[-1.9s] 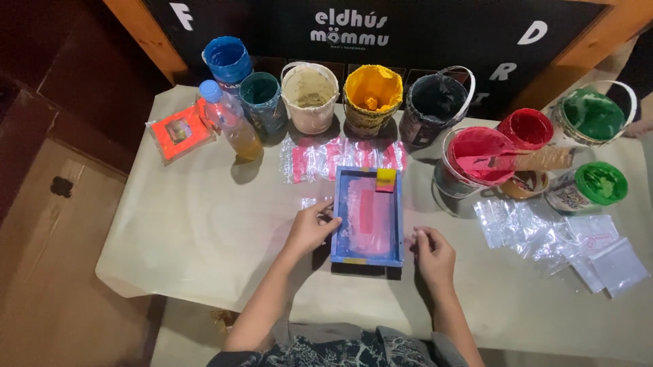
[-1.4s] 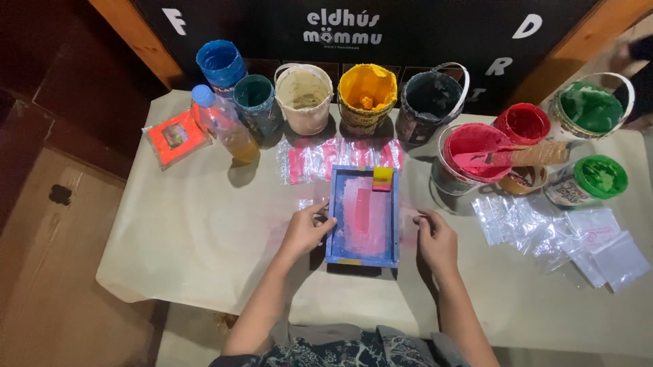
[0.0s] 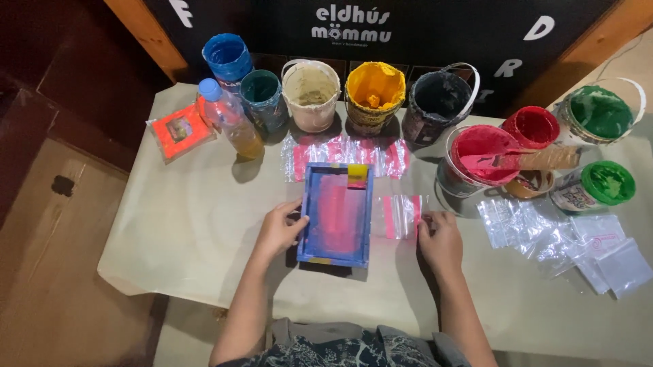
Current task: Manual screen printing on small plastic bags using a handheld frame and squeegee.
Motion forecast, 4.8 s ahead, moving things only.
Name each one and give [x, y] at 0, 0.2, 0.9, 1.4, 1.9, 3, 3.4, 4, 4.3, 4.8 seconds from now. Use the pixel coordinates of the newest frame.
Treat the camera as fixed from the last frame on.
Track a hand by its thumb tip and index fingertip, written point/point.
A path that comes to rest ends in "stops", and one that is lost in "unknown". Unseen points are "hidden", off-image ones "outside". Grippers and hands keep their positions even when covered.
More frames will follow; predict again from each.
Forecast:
blue screen printing frame: [336, 214] [325, 217] [257, 211] [233, 207] stops
strip of clear plastic bags with two pink stripes: [386, 217] [378, 217] [353, 218] [353, 218] [353, 218] [353, 218] [353, 218] [362, 221] [361, 221] [355, 221]
left hand: [311, 220]/[303, 201] [297, 224]/[290, 205] [216, 219]/[214, 203] [195, 212]/[194, 199] [264, 188]/[263, 166] [284, 152]/[286, 145] [290, 157]/[295, 149] [303, 208]/[305, 199] [303, 207]/[304, 204] [298, 199]/[298, 200]
right hand: [422, 223]/[425, 216] [424, 223]/[423, 214] [289, 234]/[283, 215] [261, 232]/[258, 211] [327, 195]/[323, 176] [407, 171]/[410, 152] [425, 189]/[420, 170] [430, 204]/[428, 195] [429, 204]/[428, 202] [426, 209]/[423, 208]

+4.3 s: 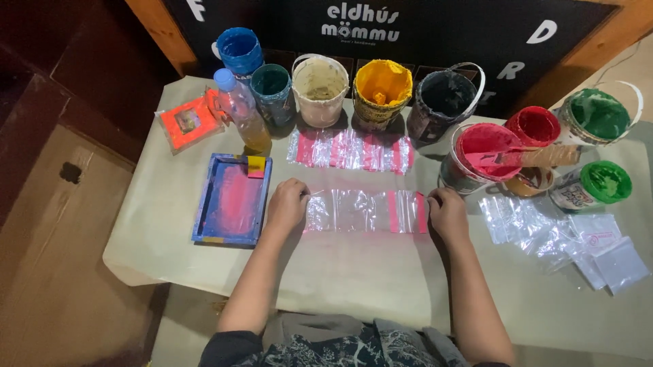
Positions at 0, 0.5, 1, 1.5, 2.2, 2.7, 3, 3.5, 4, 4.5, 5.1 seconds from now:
blue screen printing frame: [233, 200] [233, 200] [233, 200] [233, 200] [233, 200] [233, 200] [233, 200] [241, 197] [242, 202] [326, 214] [341, 213]
strip of clear plastic bags with two pink stripes: [365, 211] [359, 212] [360, 211] [359, 210] [354, 208] [352, 208] [348, 209] [371, 210] stops
left hand: [307, 198]/[308, 196] [302, 191]/[302, 191] [305, 193]/[306, 187] [303, 190]/[302, 190] [306, 213]/[307, 191] [303, 215]/[305, 191] [300, 214]/[304, 192] [214, 200]/[213, 183] [198, 208]/[203, 199] [289, 223]/[289, 207] [310, 216]/[308, 203]
right hand: [430, 199]/[429, 197] [427, 203]/[425, 202] [427, 203]/[425, 202] [424, 203]/[423, 202] [395, 221]/[394, 200] [394, 222]/[392, 199] [396, 222]/[393, 198] [333, 221]/[333, 203] [258, 219]/[263, 199] [355, 241]/[360, 215] [373, 240]/[377, 219]

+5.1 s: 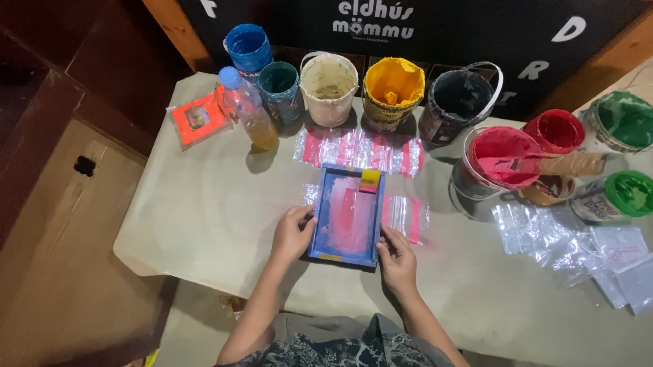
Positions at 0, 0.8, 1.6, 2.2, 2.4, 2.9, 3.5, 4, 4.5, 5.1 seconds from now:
small yellow squeegee: [369, 180] [369, 180] [369, 180] [369, 180] [365, 182] [355, 186] [381, 190] [370, 212] [356, 175] [354, 176]
left hand: [315, 220]/[314, 205] [318, 219]/[318, 206] [310, 214]/[311, 196] [325, 235]/[328, 186] [324, 238]/[328, 186] [325, 237]/[329, 188] [302, 209]/[311, 193] [316, 211]/[321, 190] [321, 219]/[318, 197] [323, 220]/[317, 201]
right hand: [379, 246]/[384, 225] [383, 243]/[387, 223] [405, 238]/[403, 222] [385, 178]/[380, 171] [381, 180]/[378, 174] [366, 190]/[365, 183] [392, 193]/[395, 187] [385, 213]/[384, 208] [371, 173]/[371, 162] [401, 215]/[397, 203]

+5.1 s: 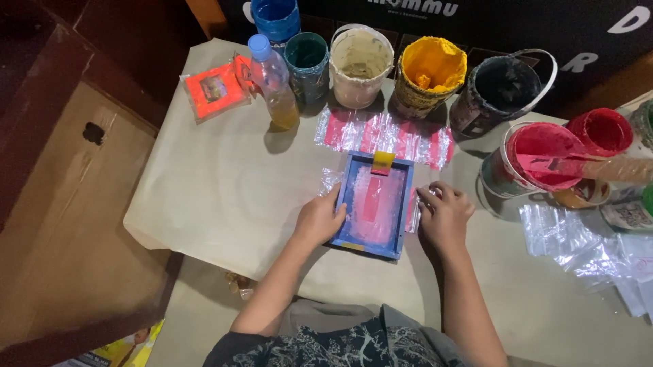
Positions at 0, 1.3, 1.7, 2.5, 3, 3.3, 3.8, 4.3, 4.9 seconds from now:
small yellow squeegee: [382, 163] [382, 163] [382, 163] [382, 163] [375, 165] [374, 177] [368, 206] [386, 176] [370, 222]
left hand: [344, 207]/[338, 186] [343, 207]/[337, 187] [343, 206]/[337, 184] [335, 204]/[334, 170] [340, 223]/[349, 171] [340, 222]/[350, 168] [340, 222]/[347, 168] [339, 223]/[343, 177] [340, 222]/[346, 172]
right hand: [423, 206]/[419, 192] [422, 204]/[420, 191] [422, 203]/[419, 191] [429, 194]/[425, 180] [386, 163]/[382, 151] [381, 181]/[378, 172] [375, 209]/[373, 206] [395, 178]/[394, 174] [380, 229]/[368, 219]

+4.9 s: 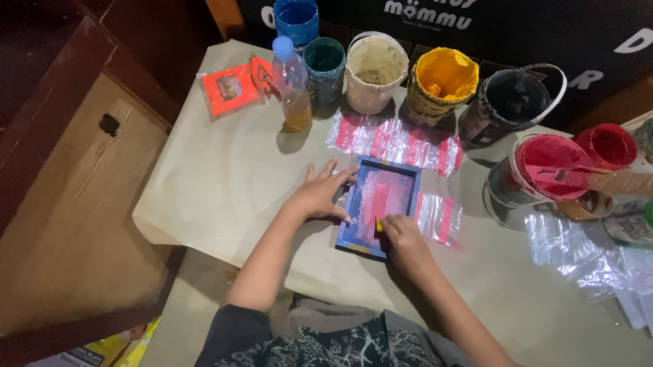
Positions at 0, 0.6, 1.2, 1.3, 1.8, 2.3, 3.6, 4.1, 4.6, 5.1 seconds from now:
small yellow squeegee: [381, 225] [379, 183] [393, 197] [397, 181] [377, 238] [375, 224] [395, 196] [373, 222] [396, 174] [384, 217]
right hand: [389, 233]/[377, 223] [388, 188]/[379, 179] [401, 204]/[395, 194] [406, 187]/[399, 179] [386, 246]/[374, 236] [381, 237]/[372, 226] [407, 203]/[400, 191] [389, 234]/[375, 220] [402, 178]/[398, 174] [389, 224]/[384, 215]

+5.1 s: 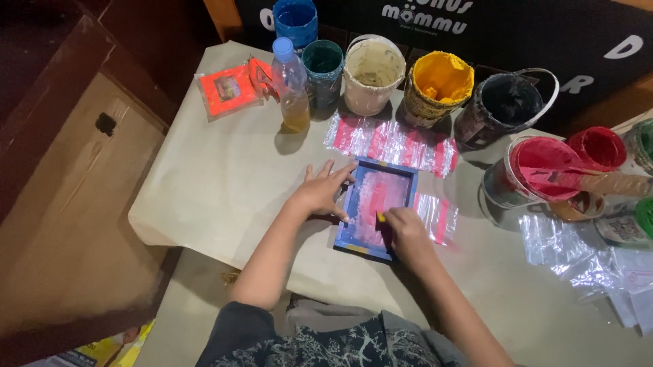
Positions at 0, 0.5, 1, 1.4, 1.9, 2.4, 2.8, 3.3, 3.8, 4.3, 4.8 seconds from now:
small yellow squeegee: [382, 217] [394, 196] [381, 222] [393, 191] [373, 220] [400, 189] [390, 197] [381, 239] [377, 195] [385, 207] [380, 214]
left hand: [348, 225]/[355, 166] [349, 226]/[355, 171] [349, 226]/[354, 170] [349, 226]/[355, 173] [349, 225]/[356, 168] [347, 240]/[351, 195] [344, 253]/[348, 206] [350, 243]/[348, 211] [357, 190]/[363, 169] [355, 188]/[362, 168] [354, 186]/[361, 165]
right hand: [387, 225]/[381, 216] [406, 205]/[398, 194] [392, 230]/[382, 220] [403, 197]/[395, 189] [382, 232]/[371, 218] [406, 193]/[399, 185] [398, 204]/[390, 195] [391, 247]/[382, 237] [380, 203]/[379, 195] [390, 213]/[388, 206] [386, 222]/[378, 211]

